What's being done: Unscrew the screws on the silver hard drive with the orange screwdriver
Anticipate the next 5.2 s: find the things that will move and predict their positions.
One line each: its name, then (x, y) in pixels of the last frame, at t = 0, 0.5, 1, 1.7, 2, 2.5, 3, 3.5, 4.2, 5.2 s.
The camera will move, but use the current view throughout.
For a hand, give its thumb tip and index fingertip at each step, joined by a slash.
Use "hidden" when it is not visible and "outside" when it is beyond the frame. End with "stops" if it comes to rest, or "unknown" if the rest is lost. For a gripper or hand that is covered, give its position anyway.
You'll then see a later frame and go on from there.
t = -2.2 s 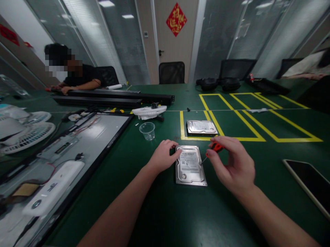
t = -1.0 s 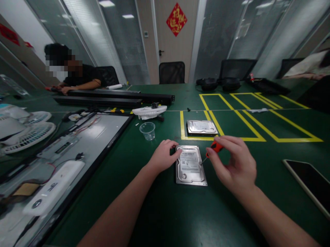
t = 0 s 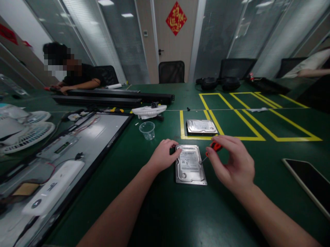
right hand: (209, 152)/(213, 137) (213, 153)/(216, 137) (210, 150)/(214, 138) (214, 153)/(220, 135) (207, 152)/(216, 137) (209, 151)/(214, 137) (207, 151)/(216, 137) (211, 153)/(216, 136) (208, 152)/(215, 137) (207, 151)/(213, 137)

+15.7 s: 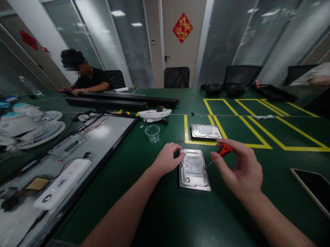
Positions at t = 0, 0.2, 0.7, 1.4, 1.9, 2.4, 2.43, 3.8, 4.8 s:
right hand: (214, 156)/(223, 140) (214, 154)/(222, 141) (214, 156)/(223, 141) (222, 155)/(223, 140) (217, 156)/(221, 140) (215, 156)/(221, 140) stops

